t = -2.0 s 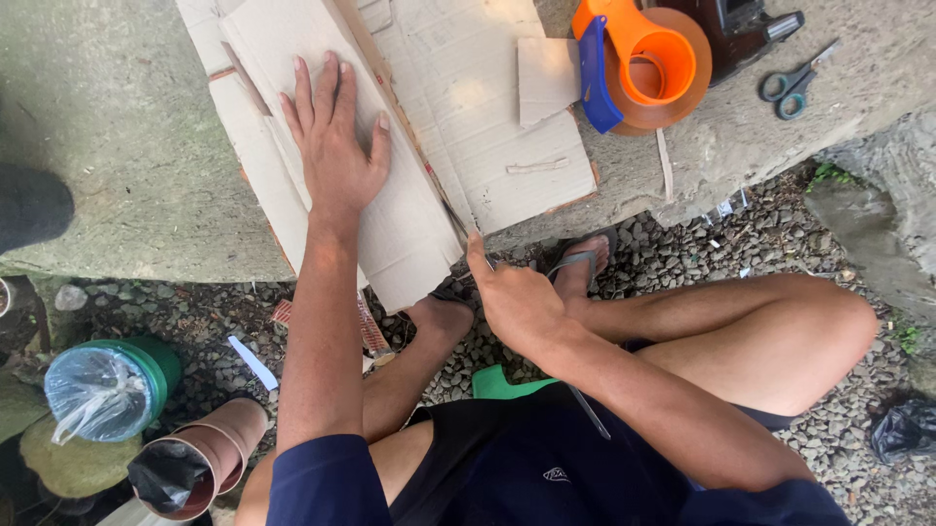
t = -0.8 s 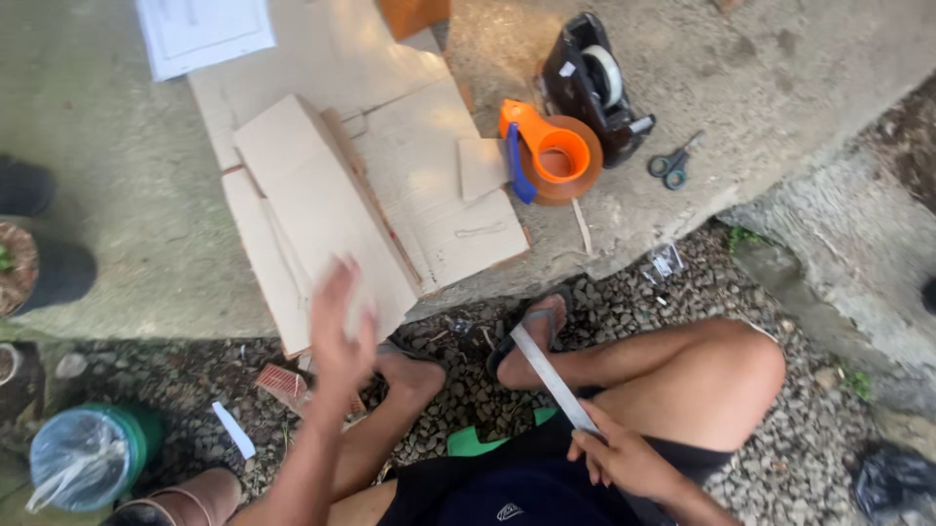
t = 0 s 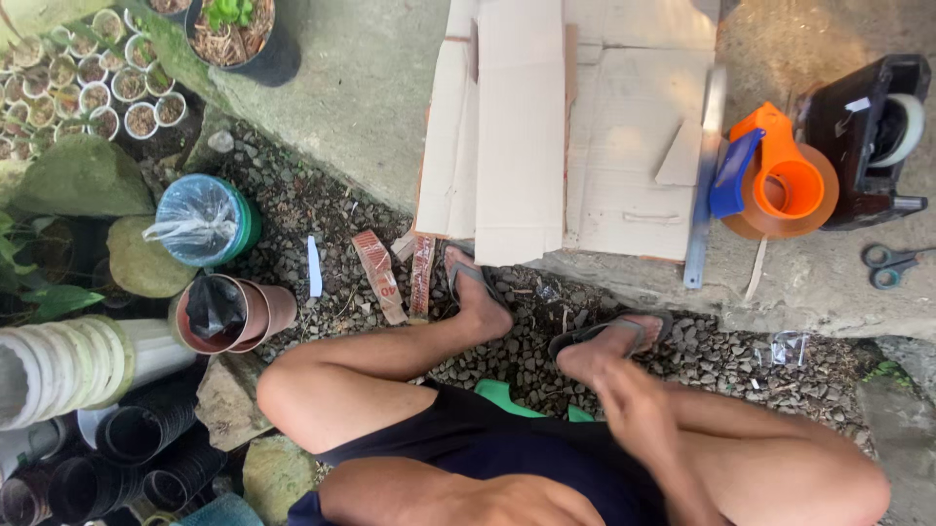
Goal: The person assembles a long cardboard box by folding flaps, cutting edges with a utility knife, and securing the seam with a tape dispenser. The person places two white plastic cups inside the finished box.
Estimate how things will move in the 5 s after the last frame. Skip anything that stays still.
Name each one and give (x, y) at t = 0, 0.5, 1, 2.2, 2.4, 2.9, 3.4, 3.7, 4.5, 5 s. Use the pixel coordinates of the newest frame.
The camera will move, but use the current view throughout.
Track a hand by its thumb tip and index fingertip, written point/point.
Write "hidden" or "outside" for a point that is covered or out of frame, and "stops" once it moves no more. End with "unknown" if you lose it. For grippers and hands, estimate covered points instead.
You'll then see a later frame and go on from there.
long folded cardboard box: (521, 124) (521, 124) (511, 114) (503, 112) (500, 113) (490, 141) (476, 142) (474, 145) (484, 150) (473, 140)
right hand: (595, 380)/(601, 360) (572, 379)/(573, 354) (546, 160)/(577, 162) (540, 165)/(576, 142) (543, 168)/(576, 118) (535, 171)/(531, 116) (528, 168)/(524, 109) (534, 170)/(525, 111) (546, 174)/(559, 114) (514, 169)/(512, 106)

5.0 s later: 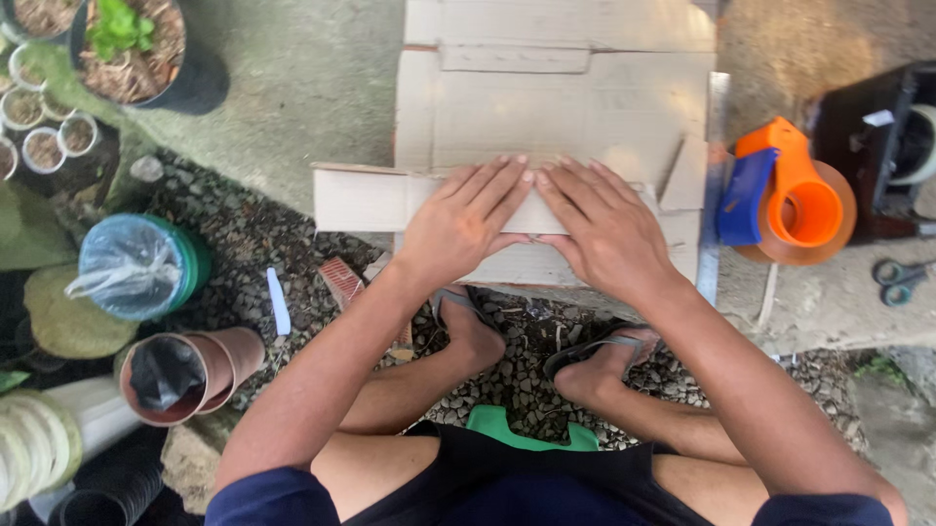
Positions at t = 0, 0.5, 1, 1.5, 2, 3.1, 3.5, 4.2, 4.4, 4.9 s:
left hand: (526, 242)/(527, 169) (450, 241)/(442, 166) (448, 238)/(440, 175) (446, 238)/(438, 176) (426, 241)/(398, 150) (412, 237)/(388, 175) (456, 250)/(424, 157) (505, 239)/(506, 160) (517, 236)/(515, 159) (541, 244)/(561, 170)
right hand: (541, 239)/(537, 173) (536, 237)/(534, 175) (534, 238)/(532, 178) (488, 237)/(483, 170) (486, 235)/(481, 176) (484, 237)/(479, 178) (486, 236)/(481, 178) (544, 238)/(555, 183) (549, 236)/(559, 183) (560, 243)/(570, 187)

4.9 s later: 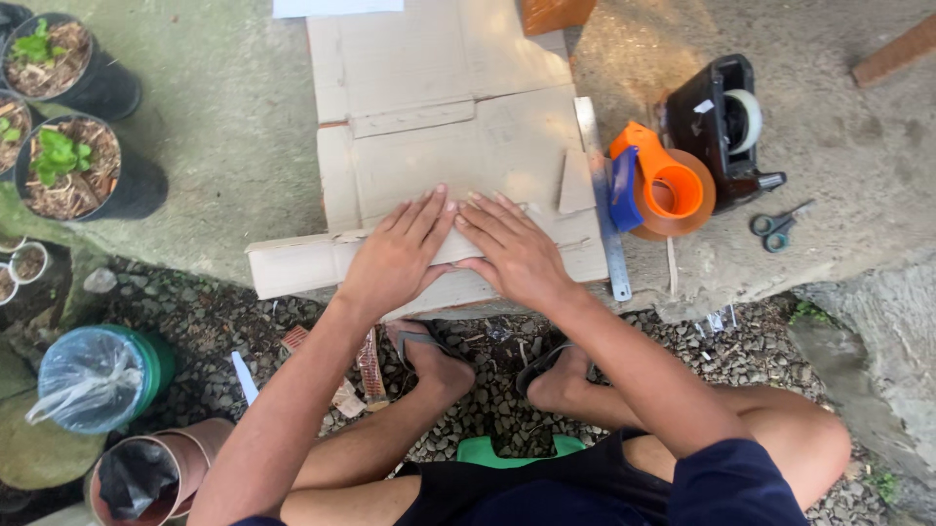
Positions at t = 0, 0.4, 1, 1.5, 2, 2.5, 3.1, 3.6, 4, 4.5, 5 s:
long folded cardboard box: (402, 251) (402, 249) (408, 260) (415, 269) (403, 272) (398, 273) (408, 277) (411, 276) stops
orange and blue packing tape dispenser: (661, 183) (661, 183) (690, 156) (591, 334) (546, 316) (566, 280) (563, 221) (575, 211) (557, 203) stops
left hand: (450, 270)/(449, 204) (451, 268)/(447, 208) (456, 275)/(447, 215) (464, 277)/(453, 222) (454, 278)/(446, 225) (455, 281)/(449, 228) (460, 283)/(453, 239) (455, 277)/(457, 244) stops
right hand: (461, 264)/(457, 216) (563, 211)/(606, 191) (712, 190)/(714, 185) (594, 399)/(622, 331) (541, 371)/(561, 306) (554, 306)/(569, 272) (527, 225)/(561, 187) (474, 166)/(515, 163) (447, 168)/(501, 151) (448, 179)/(494, 159) (454, 173)/(502, 157)

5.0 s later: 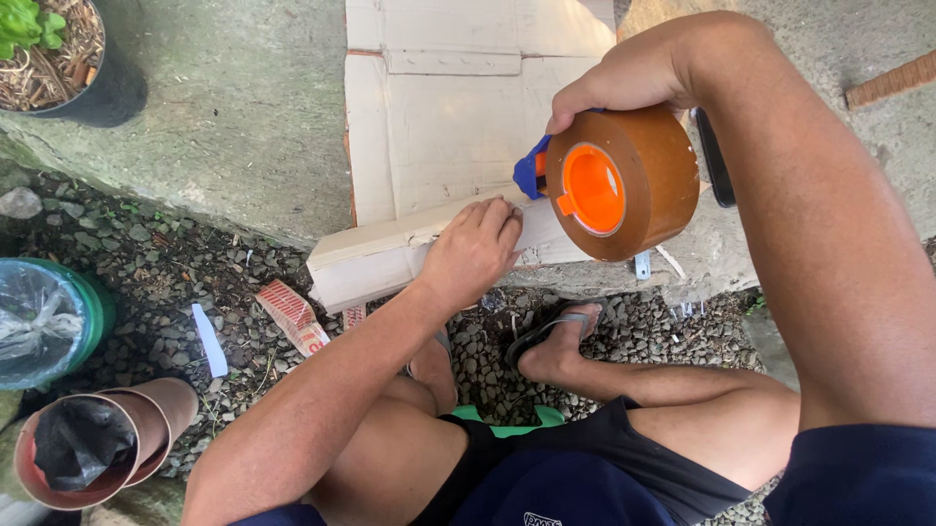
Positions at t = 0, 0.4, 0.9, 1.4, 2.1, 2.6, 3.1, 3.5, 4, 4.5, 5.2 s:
orange and blue packing tape dispenser: (610, 180) (625, 162) (595, 172) (590, 177) (596, 191) (587, 227) (583, 240) (626, 246) (609, 225) (599, 218) (582, 240)
left hand: (510, 251)/(513, 213) (511, 253)/(515, 218) (508, 247)/(512, 220) (510, 245)/(515, 220) (509, 254)/(514, 205) (509, 249)/(511, 206) (511, 244)/(509, 192) (509, 245)/(511, 188) (508, 248)/(514, 188) (510, 247)/(506, 200) (512, 245)/(508, 195)
right hand: (554, 128)/(585, 120) (563, 106)/(600, 105) (537, 123)/(563, 129) (530, 136)/(563, 124) (540, 145)/(585, 125) (552, 194)/(592, 177) (556, 225)/(599, 192) (635, 223)/(651, 190) (616, 193)/(623, 164) (553, 168)/(589, 155) (575, 239)/(628, 201)

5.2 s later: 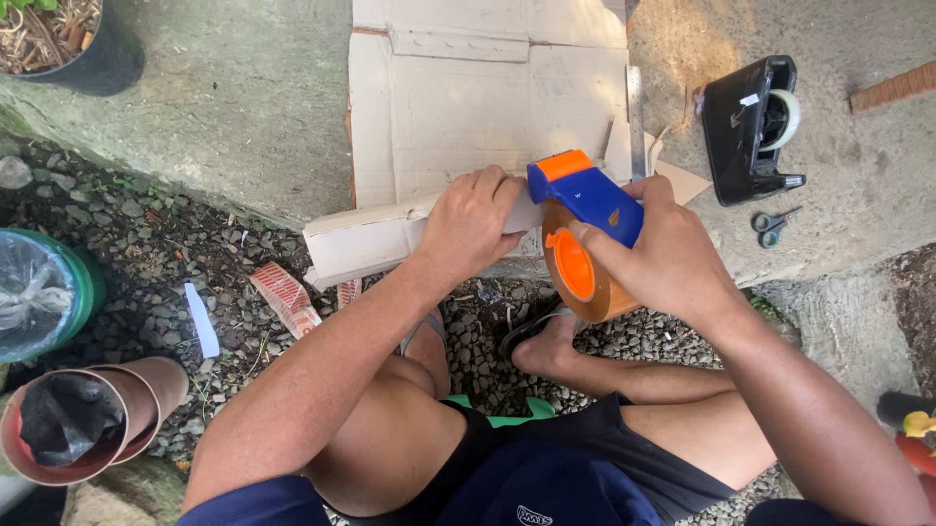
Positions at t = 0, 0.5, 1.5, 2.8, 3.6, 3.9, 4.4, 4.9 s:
orange and blue packing tape dispenser: (588, 234) (647, 261) (619, 320) (637, 218) (671, 308) (676, 248) (615, 172) (603, 170)
left hand: (517, 236)/(517, 185) (515, 235)/(521, 179) (507, 257)/(533, 193) (500, 238)/(520, 198) (496, 244)/(513, 185) (503, 247)/(522, 194) (512, 248)/(527, 205) (516, 249)/(525, 217)
right hand: (582, 233)/(636, 198) (659, 296)/(694, 236) (664, 372)/(653, 305) (669, 192)/(652, 164) (738, 309)/(692, 273) (719, 219)/(668, 178) (570, 124)/(595, 137) (538, 141)/(570, 142)

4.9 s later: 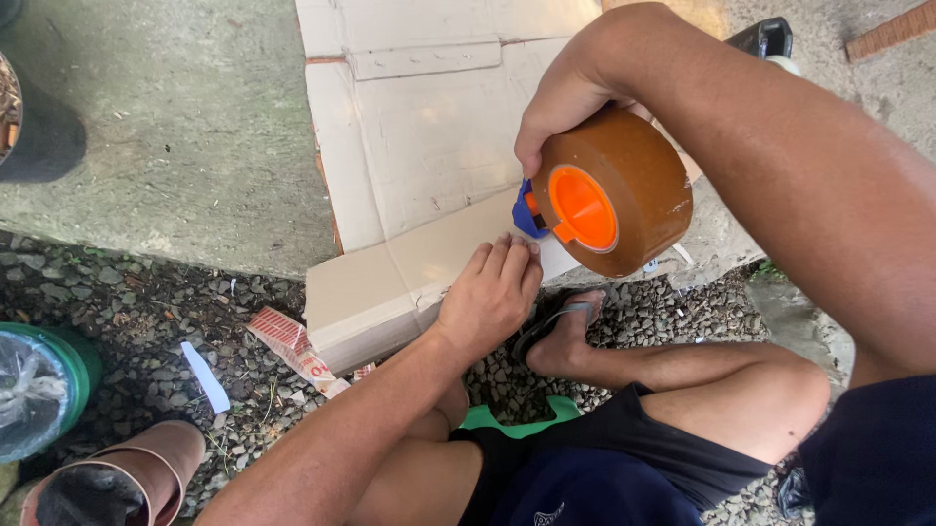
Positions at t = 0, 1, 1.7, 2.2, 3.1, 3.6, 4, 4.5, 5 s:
long folded cardboard box: (461, 273) (455, 267) (452, 271) (453, 268) (445, 267) (444, 275) (457, 261) (436, 261) (438, 264)
orange and blue packing tape dispenser: (605, 193) (623, 221) (606, 260) (605, 262) (611, 270) (605, 260) (653, 291) (631, 240) (647, 233)
left hand: (522, 280)/(526, 245) (519, 267)/(527, 240) (515, 265)/(524, 230) (522, 281)/(526, 214) (530, 283)/(527, 215) (525, 281)/(524, 210) (523, 272)/(517, 200) (514, 258)/(512, 177) (517, 257)/(516, 186)
right hand: (532, 173)/(564, 162) (559, 181)/(600, 172) (582, 263)/(619, 204) (584, 267)/(621, 208) (602, 280)/(642, 209) (601, 277)/(649, 211) (666, 309)/(691, 239) (655, 238)/(659, 178) (673, 192)/(647, 162)

